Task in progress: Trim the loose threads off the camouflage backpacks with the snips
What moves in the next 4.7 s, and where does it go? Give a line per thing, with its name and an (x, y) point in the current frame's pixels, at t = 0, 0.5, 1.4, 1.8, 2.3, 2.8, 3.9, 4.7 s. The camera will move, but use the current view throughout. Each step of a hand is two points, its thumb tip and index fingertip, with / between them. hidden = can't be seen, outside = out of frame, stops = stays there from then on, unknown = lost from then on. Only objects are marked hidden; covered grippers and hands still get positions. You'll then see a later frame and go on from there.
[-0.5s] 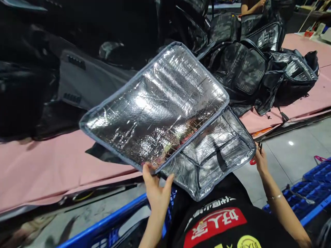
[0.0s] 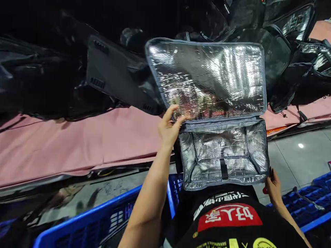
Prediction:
camouflage backpack with silver foil lining: (217, 116) (223, 126) (224, 129) (225, 130) stops
black thread snips with red loop: (270, 175) (243, 141) (237, 140) (234, 142) (215, 146) stops
left hand: (185, 116)/(177, 107) (193, 126)/(188, 116) (199, 144)/(187, 126) (202, 146)/(188, 126) (196, 141)/(189, 126) (196, 141)/(190, 125) (199, 143)/(187, 123) (200, 145)/(188, 123)
right hand: (265, 174)/(264, 170) (236, 138)/(233, 143) (227, 139)/(228, 147) (221, 141)/(222, 148) (203, 147)/(203, 150) stops

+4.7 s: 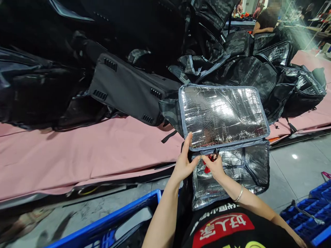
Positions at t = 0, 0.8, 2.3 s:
black thread snips with red loop: (214, 156) (218, 154) (203, 139)
left hand: (201, 156)/(190, 135) (197, 160)/(199, 154) (195, 139)/(193, 144)
right hand: (202, 156)/(202, 160) (209, 154)/(205, 163) (198, 141)/(197, 140)

